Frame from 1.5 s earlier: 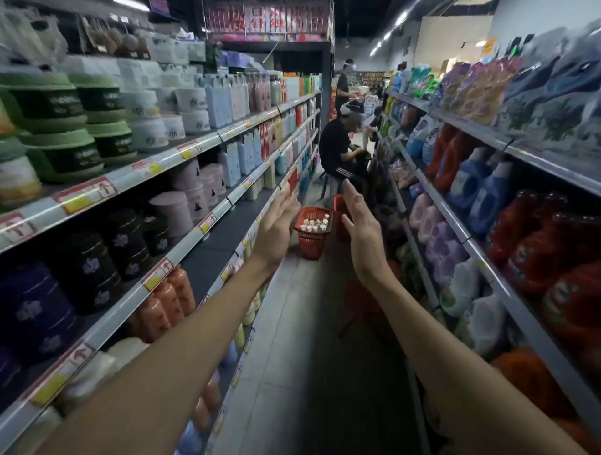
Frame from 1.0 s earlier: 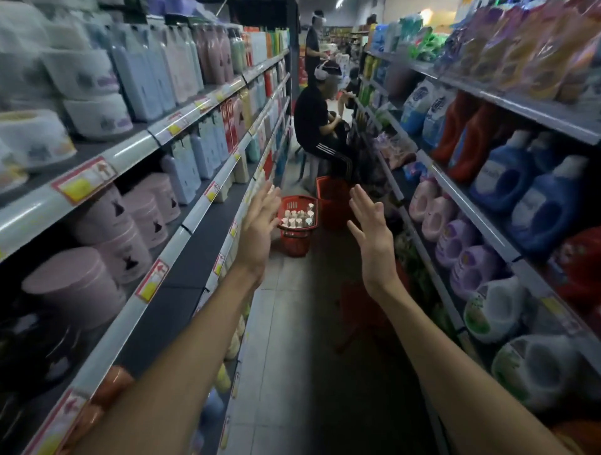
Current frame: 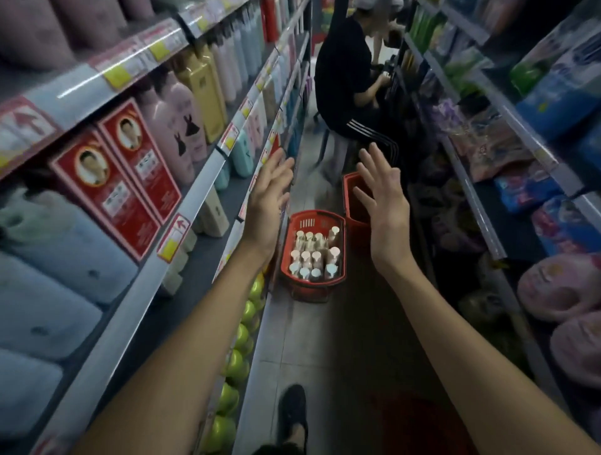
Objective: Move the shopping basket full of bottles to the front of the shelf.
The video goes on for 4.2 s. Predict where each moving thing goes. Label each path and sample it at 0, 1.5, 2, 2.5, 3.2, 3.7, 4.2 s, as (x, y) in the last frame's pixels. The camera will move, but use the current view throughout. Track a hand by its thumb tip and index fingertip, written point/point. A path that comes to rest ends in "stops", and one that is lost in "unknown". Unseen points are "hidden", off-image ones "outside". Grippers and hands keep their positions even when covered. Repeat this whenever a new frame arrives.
red shopping basket: (314, 253) (314, 253) (313, 259) (311, 267) (306, 282) (332, 287) (329, 285)
left hand: (289, 168)/(286, 149) (311, 193)/(312, 189) (317, 213)/(320, 206) (294, 222)/(297, 218) (273, 246)/(266, 243) (291, 248)/(285, 245) (296, 250)/(292, 248)
right hand: (389, 169)/(372, 145) (333, 202)/(337, 204) unknown

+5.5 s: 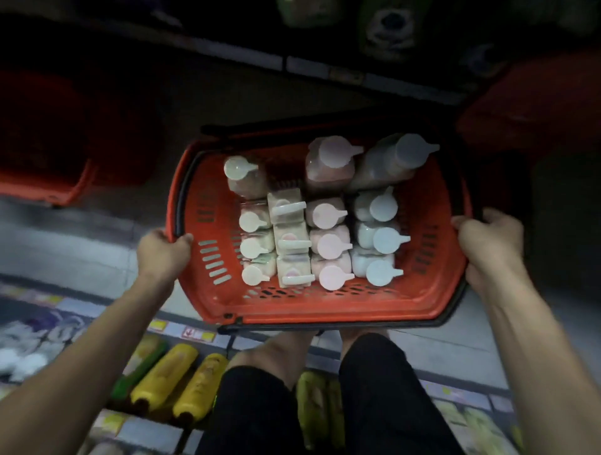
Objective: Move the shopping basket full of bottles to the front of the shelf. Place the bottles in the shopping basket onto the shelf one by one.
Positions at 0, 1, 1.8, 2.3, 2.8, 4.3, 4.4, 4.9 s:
red shopping basket: (319, 225) (453, 292) (502, 372) (459, 339) (486, 363) stops
left hand: (190, 233)/(185, 238) outside/(569, 96) outside outside/(598, 387) (585, 411)/outside (524, 396)/(520, 409) (532, 398)/(527, 413) (540, 411)/(541, 443)
right hand: (454, 217)/(459, 203) outside outside unknown

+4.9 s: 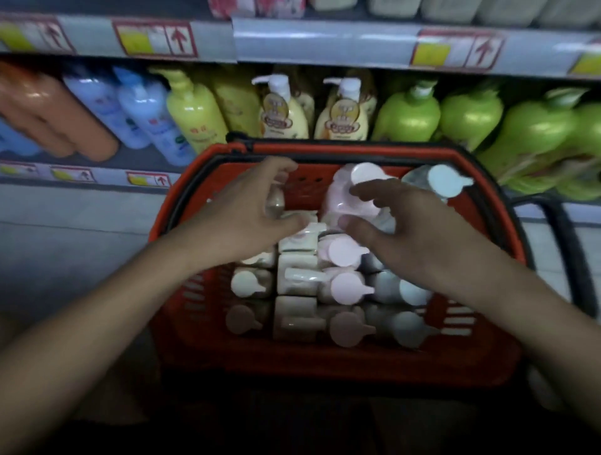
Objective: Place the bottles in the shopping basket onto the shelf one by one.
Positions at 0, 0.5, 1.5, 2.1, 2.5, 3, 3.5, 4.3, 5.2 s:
pale blue pump bottle: (427, 185) (427, 185) (427, 185) (427, 185) (408, 206) (439, 181) (462, 161) (374, 136) hidden
left hand: (310, 219)/(299, 164) (320, 285)/(304, 218) (429, 259)/(398, 179) (391, 243)/(379, 181) (370, 253)/(366, 201) (386, 240)/(382, 182) (458, 234)/(396, 143) (352, 145)/(388, 98) unknown
right hand: (340, 218)/(346, 187) (394, 309)/(393, 263) (466, 219)/(480, 173) (440, 232)/(445, 173) (416, 200)/(432, 171) (444, 141)/(472, 112) (538, 37)/(562, 75) (409, 164)/(379, 169) unknown

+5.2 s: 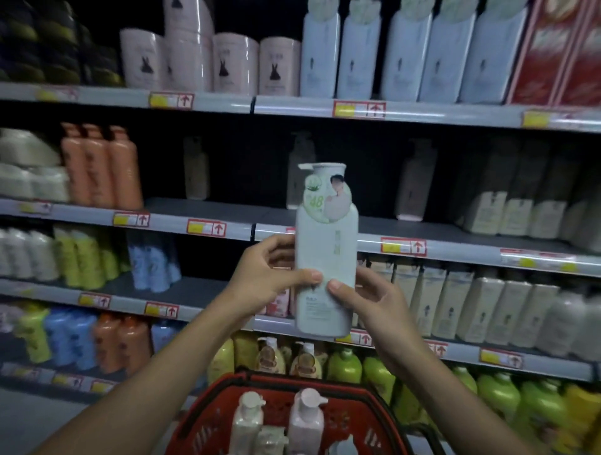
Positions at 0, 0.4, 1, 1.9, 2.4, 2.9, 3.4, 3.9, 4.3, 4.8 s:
pale blue pump bottle: (326, 253) (338, 272) (301, 248) (397, 223) (360, 243) (303, 168) (299, 179) (300, 177) (297, 173) (298, 180)
left hand: (319, 278)/(305, 242) (329, 294)/(318, 252) (293, 270)/(277, 230) (393, 246)/(377, 204) (350, 267)/(346, 232) (299, 189)/(287, 163) (294, 194)/(285, 180) (296, 199)/(287, 192) (293, 195)/(283, 182) (291, 257)/(284, 245)
right hand: (332, 283)/(336, 266) (344, 297)/(345, 278) (306, 273)/(310, 248) (403, 253)/(406, 235) (362, 269)/(367, 251) (306, 188)/(310, 170) (301, 194)/(310, 186) (300, 200)/(309, 201) (303, 195)/(317, 184) (304, 254)/(312, 239)

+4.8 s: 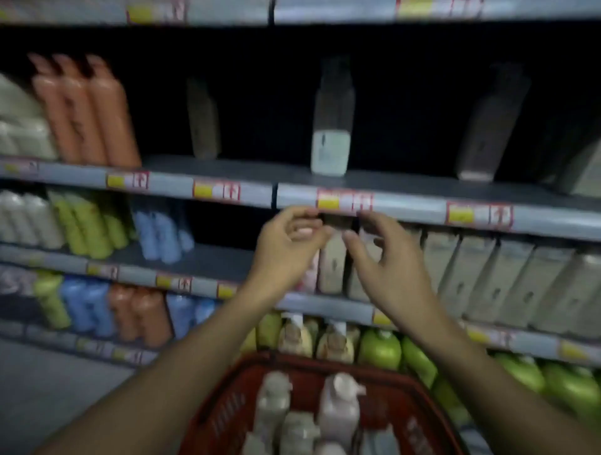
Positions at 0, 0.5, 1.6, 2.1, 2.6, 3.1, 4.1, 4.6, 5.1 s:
pale blue pump bottle: hidden outside (377, 430) (355, 409) (336, 384) (366, 276) (384, 125) (385, 127) (383, 121)
left hand: (328, 233)/(319, 217) (335, 420)/(329, 400) outside/(353, 409) (379, 453)/(346, 402) (321, 408)/(323, 376) (343, 307)/(319, 279) (340, 147)/(327, 135) (362, 138)/(339, 122) (340, 138)/(340, 129)
right hand: (349, 229)/(358, 208) (384, 427)/(387, 414) (376, 372)/(411, 401) (340, 369)/(376, 393) (337, 411)/(334, 387) (358, 320)/(368, 284) (379, 143)/(391, 129) (383, 140)/(397, 137) (371, 165)/(367, 174)

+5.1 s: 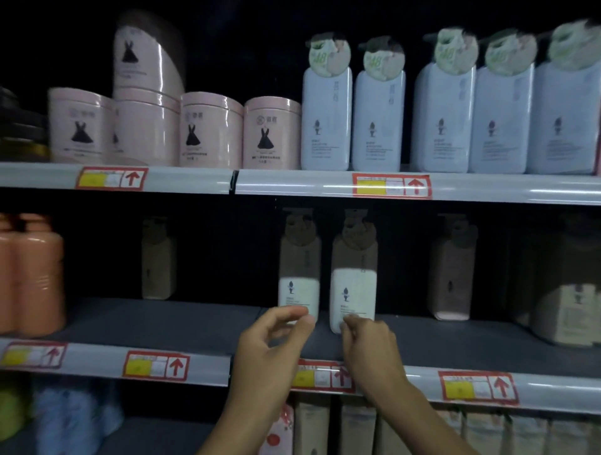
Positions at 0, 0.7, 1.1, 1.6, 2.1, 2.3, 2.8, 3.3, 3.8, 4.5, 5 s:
pale blue pump bottle: (353, 276) (346, 270) (345, 267) stops
left hand: (310, 315)/(309, 305) (310, 334)/(321, 324) (295, 341)/(306, 327) (334, 368)/(333, 345) outside outside outside outside outside outside outside
right hand: (345, 322)/(342, 329) (341, 324)/(340, 308) (333, 322)/(337, 305) (339, 357)/(338, 325) outside outside outside outside outside outside outside

